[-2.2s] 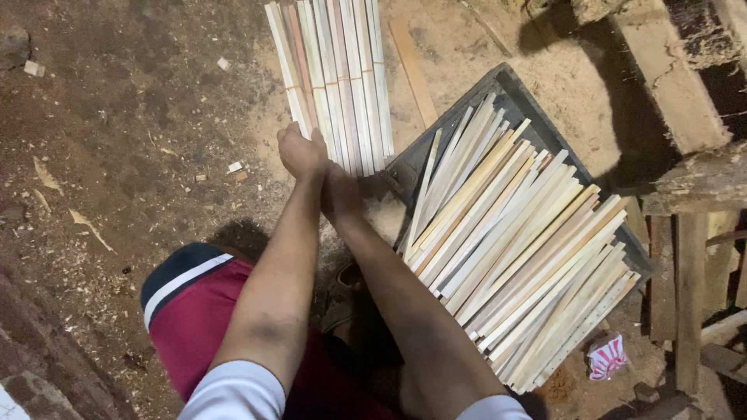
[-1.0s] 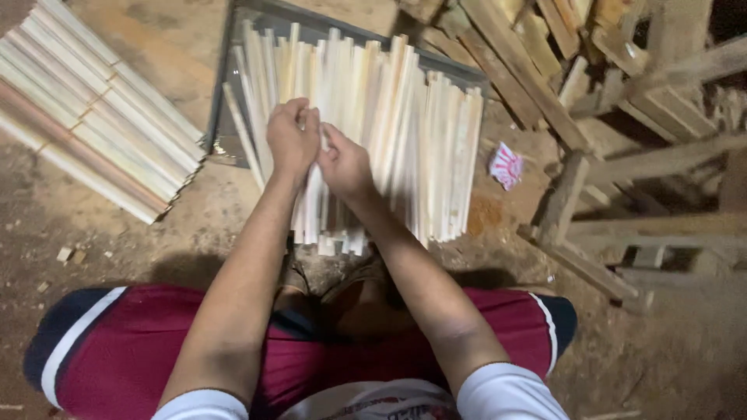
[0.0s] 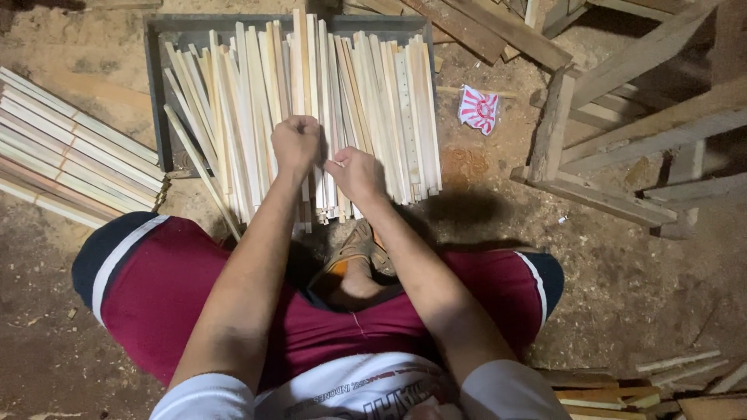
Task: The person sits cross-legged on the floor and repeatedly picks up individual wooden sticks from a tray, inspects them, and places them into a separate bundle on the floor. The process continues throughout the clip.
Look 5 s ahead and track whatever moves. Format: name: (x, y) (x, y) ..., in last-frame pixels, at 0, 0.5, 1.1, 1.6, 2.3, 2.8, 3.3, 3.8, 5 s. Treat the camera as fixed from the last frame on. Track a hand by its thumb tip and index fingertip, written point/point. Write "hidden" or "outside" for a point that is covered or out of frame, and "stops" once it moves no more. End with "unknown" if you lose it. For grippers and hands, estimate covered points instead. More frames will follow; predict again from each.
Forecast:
pinkish bundle of wooden sticks: hidden (320, 97) (292, 93) (290, 98) (278, 108) (277, 107) (293, 93) (290, 107) (289, 92)
left hand: (312, 127)/(317, 125) (321, 110)/(319, 108) (298, 110)/(304, 108) (290, 93)/(302, 91) (274, 92)/(289, 97) (268, 96)/(286, 98) (289, 102)/(304, 101) (293, 93)/(303, 103) (304, 103)/(308, 108)
right hand: (321, 168)/(332, 164) (325, 161)/(332, 158) (338, 159)/(347, 159) (344, 147)/(347, 141) (353, 150)/(354, 145) (342, 162)/(344, 155) (319, 167)/(324, 164) (346, 150)/(346, 149) (299, 183)/(325, 153)

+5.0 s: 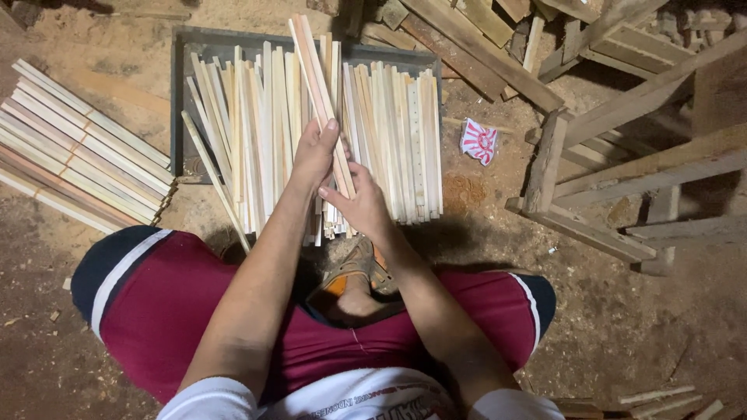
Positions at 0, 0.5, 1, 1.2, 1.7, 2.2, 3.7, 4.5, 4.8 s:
pinkish bundle of wooden sticks: (323, 107) (346, 72) (340, 78) (343, 76) (376, 136) (420, 157) (394, 142) (425, 170) (408, 154)
thin orange rubber band: hidden hidden hidden hidden hidden hidden hidden (463, 178) (432, 148)
left hand: (336, 118)/(338, 124) (387, 62)/(369, 72) (379, 80)/(365, 69) (378, 77)/(357, 84) (391, 104)/(394, 133) (416, 171)/(406, 178) (400, 120)/(403, 139) (444, 144)/(436, 158) (426, 128)/(416, 134)
right hand: (324, 193)/(349, 167) (324, 152)/(330, 159) (318, 158)/(329, 169) (319, 160)/(331, 173) (352, 201)/(361, 225) (539, 139)/(491, 110) (451, 190)/(452, 186) (465, 169)/(465, 172) (439, 138)/(434, 137)

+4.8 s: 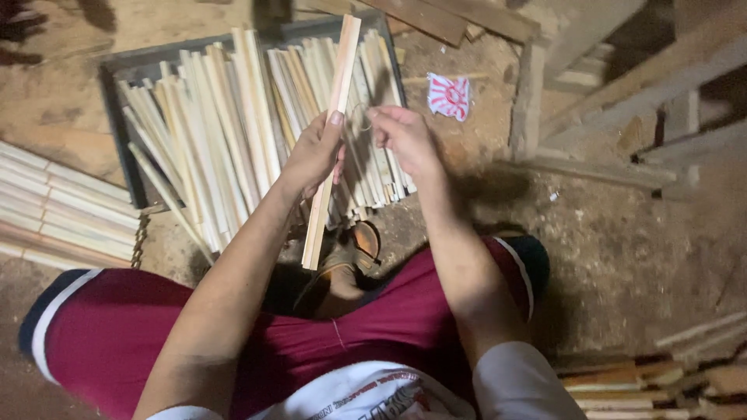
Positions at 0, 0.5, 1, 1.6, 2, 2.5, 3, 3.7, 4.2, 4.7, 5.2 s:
pinkish bundle of wooden sticks: (331, 142) (244, 165) (232, 187) (198, 176) (239, 170) (217, 169) (171, 133) (168, 141) (159, 145) (116, 145) (53, 193)
thin orange rubber band: (368, 126) (277, 145) (292, 130) (225, 179) (294, 148) (214, 180) (199, 168) (181, 152) (163, 148) (111, 144) (47, 194)
left hand: (334, 111)/(340, 116) (234, 143)/(264, 161) (229, 183)/(259, 195) (171, 135)/(210, 153) (263, 190)/(264, 190) (250, 175)/(236, 163) (152, 132)/(185, 134) (186, 139)/(186, 146) (164, 142)/(175, 151) (112, 146)/(146, 152) (114, 204)/(105, 209)
right hand: (370, 113)/(368, 113) (288, 111)/(281, 121) (292, 55)/(264, 63) (257, 189)/(253, 199) (328, 46)/(305, 84) (226, 176)/(217, 173) (222, 231)/(238, 186) (228, 221)/(229, 190) (227, 220)/(225, 193) (206, 224)/(206, 197) (142, 248)/(139, 227)

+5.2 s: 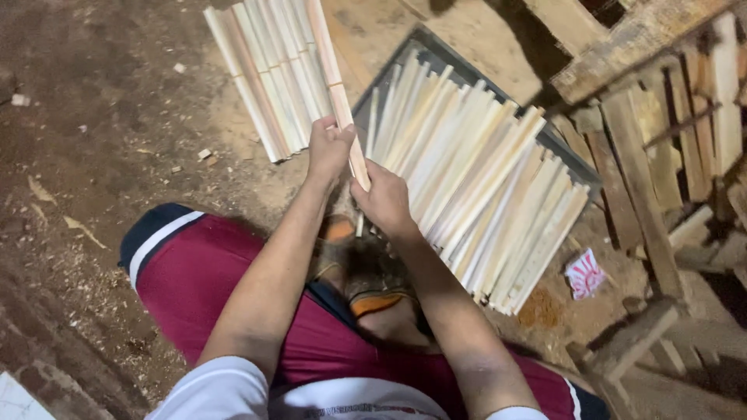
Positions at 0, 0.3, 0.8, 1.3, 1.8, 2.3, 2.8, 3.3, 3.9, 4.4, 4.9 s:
pinkish bundle of wooden sticks: (336, 86) (285, 87) (255, 81) (251, 75) (264, 77) stops
pale bundle of wooden sticks: hidden hidden hidden hidden hidden hidden hidden (501, 203) (513, 191) (506, 193) (502, 199)
thin orange rubber band: (335, 84) (283, 80) (255, 81) (251, 75) hidden hidden hidden hidden hidden hidden hidden
left hand: (353, 127)/(335, 119) (314, 122)/(292, 114) (285, 126)/(255, 118) (278, 128)/(249, 118) (325, 108)/(315, 99) (453, 180)/(454, 174) (486, 202)/(484, 195) (478, 200)/(479, 198) (515, 198)/(517, 194) (509, 199)/(510, 205) (507, 204)/(505, 211)
right hand: (350, 179)/(357, 162) (308, 162)/(316, 147) (283, 151)/(292, 147) (276, 147)/(276, 132) (332, 131)/(333, 109) (454, 195)/(470, 184) (460, 220)/(464, 218) (479, 230)/(483, 229) (486, 250)/(489, 249) (472, 254)/(475, 252) (473, 253)/(474, 254)

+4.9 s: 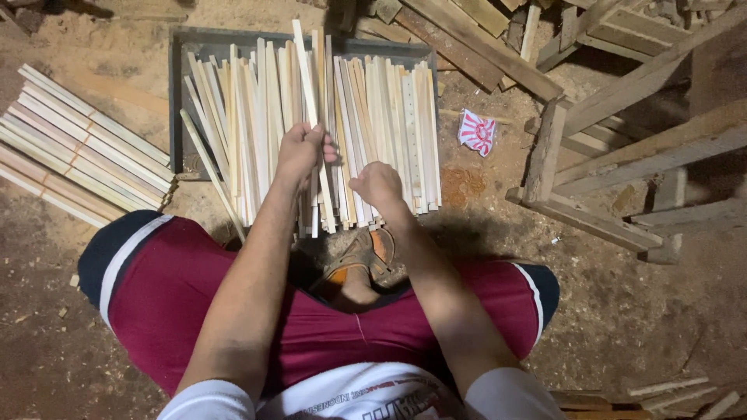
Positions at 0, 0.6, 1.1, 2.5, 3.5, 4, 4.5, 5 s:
pale bundle of wooden sticks: (313, 125) (332, 124) (323, 122) (323, 119) (315, 123) (324, 125) (320, 119) (335, 99)
left hand: (320, 126)/(327, 132) (335, 127)/(339, 130) (326, 123)/(330, 124) (317, 117)/(319, 120) (324, 121)/(325, 128) (335, 120)/(338, 128) (321, 116)/(325, 123) (366, 98)/(350, 100)
right hand: (354, 184)/(359, 184) (354, 187)/(350, 177) (339, 195)/(339, 188) (343, 178)/(347, 175) (372, 172)/(380, 168) (375, 169)/(378, 169) (345, 183)/(349, 176) (332, 187)/(341, 185)

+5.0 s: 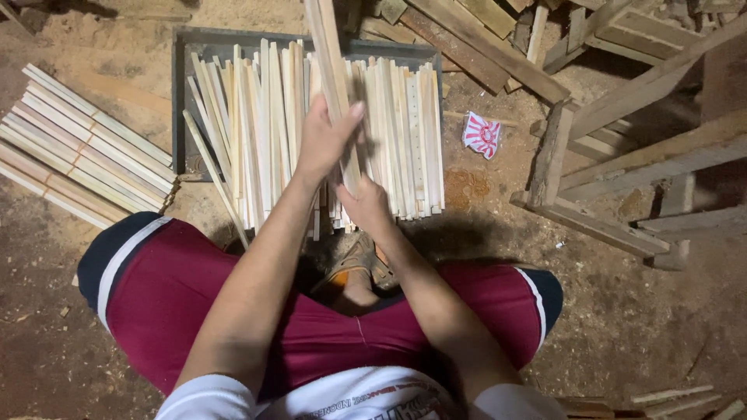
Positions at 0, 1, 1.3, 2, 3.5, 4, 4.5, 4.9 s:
pale bundle of wooden sticks: (338, 103) (356, 94) (379, 124) (336, 69) (393, 148) (398, 158) stops
left hand: (370, 103)/(353, 105) (378, 88)/(376, 96) (411, 127)/(386, 125) (366, 72)/(349, 71) (402, 109)/(400, 140) (403, 133)/(406, 158) (406, 136)/(405, 160) (413, 143)/(409, 164)
right hand: (335, 190)/(344, 188) (331, 168)/(342, 186) (336, 170)/(344, 186) (327, 155)/(328, 166) (428, 171)/(422, 189) (450, 184)/(455, 179) (453, 182)/(452, 182) (492, 144)/(478, 151)

